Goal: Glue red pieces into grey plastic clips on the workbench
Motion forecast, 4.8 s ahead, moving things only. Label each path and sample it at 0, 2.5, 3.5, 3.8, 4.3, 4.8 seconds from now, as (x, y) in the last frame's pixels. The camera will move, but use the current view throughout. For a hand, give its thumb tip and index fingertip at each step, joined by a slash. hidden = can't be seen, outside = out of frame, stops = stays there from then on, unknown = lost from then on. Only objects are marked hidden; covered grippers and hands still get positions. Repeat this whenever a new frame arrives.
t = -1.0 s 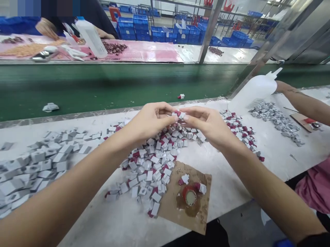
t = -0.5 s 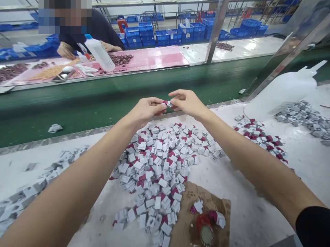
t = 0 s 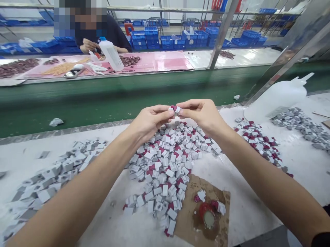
grey clip assembly with red piece: (175, 109) (112, 164) stops
red and grey piece: hidden hidden (251, 209) (231, 235) outside outside
left hand: (181, 112)/(173, 110) (101, 220)/(109, 205) outside/(147, 239) outside/(179, 237) outside/(214, 231) outside
right hand: (172, 112)/(175, 108) (242, 157)/(238, 155) (251, 216)/(245, 203) (234, 239)/(227, 230) outside/(241, 237) outside

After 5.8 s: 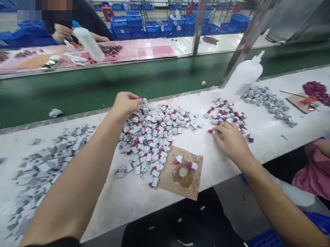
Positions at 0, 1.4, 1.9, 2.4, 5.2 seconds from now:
grey plastic clip: (143, 102) outside stops
red and grey piece: (143, 101) outside stops
grey plastic clip: hidden (109, 181) (121, 174) (136, 166) (122, 107)
red and grey piece: (212, 131) (176, 166) (177, 171) (176, 162) (124, 106)
left hand: (146, 97)/(141, 104) (111, 186)/(114, 180) unknown
right hand: (214, 134)/(209, 133) (192, 168)/(184, 164) (192, 175)/(182, 173) (191, 162)/(190, 156) unknown

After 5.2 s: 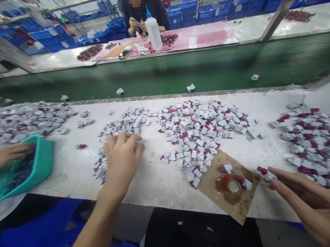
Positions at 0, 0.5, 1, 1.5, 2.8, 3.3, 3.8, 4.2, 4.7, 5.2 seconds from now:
grey plastic clip: (139, 141) (165, 149) (204, 161) (252, 169) (196, 83) (192, 88) stops
red and grey piece: hidden (245, 182) (246, 184) (273, 175) (196, 82) (195, 87) stops
grey plastic clip: hidden hidden hidden hidden hidden hidden hidden (171, 145) (178, 148) (245, 166)
red and grey piece: (255, 78) (255, 78) (255, 78) (255, 78) (207, 79) (222, 108) (261, 179) (256, 187) (252, 186) (271, 175)

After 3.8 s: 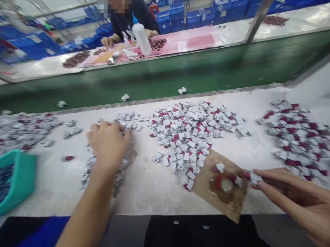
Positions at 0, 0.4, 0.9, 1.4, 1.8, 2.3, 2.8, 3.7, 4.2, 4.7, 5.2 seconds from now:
grey plastic clip: hidden (161, 150) (167, 152) (233, 165) (237, 165) (229, 114) (205, 81) (176, 97) stops
red and grey piece: (251, 177) (245, 186) (241, 185) (255, 172) (253, 172) (238, 113) (208, 79) (178, 96) stops
grey plastic clip: hidden hidden hidden hidden hidden hidden hidden hidden hidden (160, 151) (201, 184)
red and grey piece: hidden hidden hidden hidden hidden hidden (282, 114) (257, 165) (257, 167) (253, 178) (244, 187)
left hand: (126, 128)/(123, 131) (153, 148)/(146, 147) (161, 152)/(156, 146) (241, 167)/(236, 163) (241, 170)/(240, 166) (222, 114)/(218, 114) (208, 76)/(200, 83) (133, 136)/(129, 138) (137, 140)/(135, 140) (160, 150)/(157, 146) (195, 182)/(191, 175)
right hand: (255, 185)/(255, 178) (246, 190)/(242, 185) (243, 189)/(236, 183) (249, 171)/(246, 162) (244, 170)/(237, 163) (261, 133)/(253, 120) (265, 123)/(260, 121) (259, 168)/(257, 162) (259, 171)/(250, 163) (251, 180)/(251, 173) (243, 187)/(238, 182)

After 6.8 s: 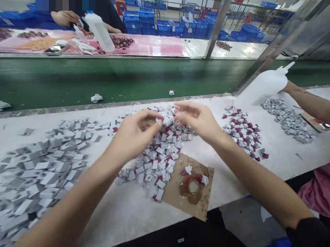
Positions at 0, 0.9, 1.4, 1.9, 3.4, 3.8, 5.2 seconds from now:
grey plastic clip: (160, 121) (25, 97) stops
red and grey piece: (165, 120) (36, 96) stops
grey plastic clip: hidden hidden hidden (142, 174) (192, 148) (176, 103) (146, 93)
red and grey piece: (172, 93) hidden hidden (204, 189) (202, 146) (180, 102) (149, 91)
red and grey piece: hidden hidden hidden (215, 65) (215, 65) (215, 65) (284, 217)
left hand: (163, 121)/(162, 119) (113, 124)/(115, 120) (58, 159)/(61, 157) (144, 193)/(138, 178) (201, 140)/(201, 140) (181, 98)/(179, 99) unknown

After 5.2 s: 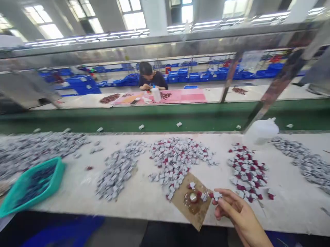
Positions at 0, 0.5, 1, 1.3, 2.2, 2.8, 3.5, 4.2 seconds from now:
grey plastic clip: hidden hidden hidden (139, 186) (169, 185) (189, 184) (173, 137) (172, 127)
red and grey piece: (216, 196) (211, 212) (210, 205) (201, 195) (195, 189) (193, 184) (178, 136) (174, 127)
right hand: (218, 196)/(214, 193) (214, 211)/(217, 204) (214, 211)/(218, 207) (204, 201)/(207, 199) (199, 194)/(198, 190) (196, 188)/(194, 184) (197, 132)/(196, 126) (200, 136)/(197, 134)

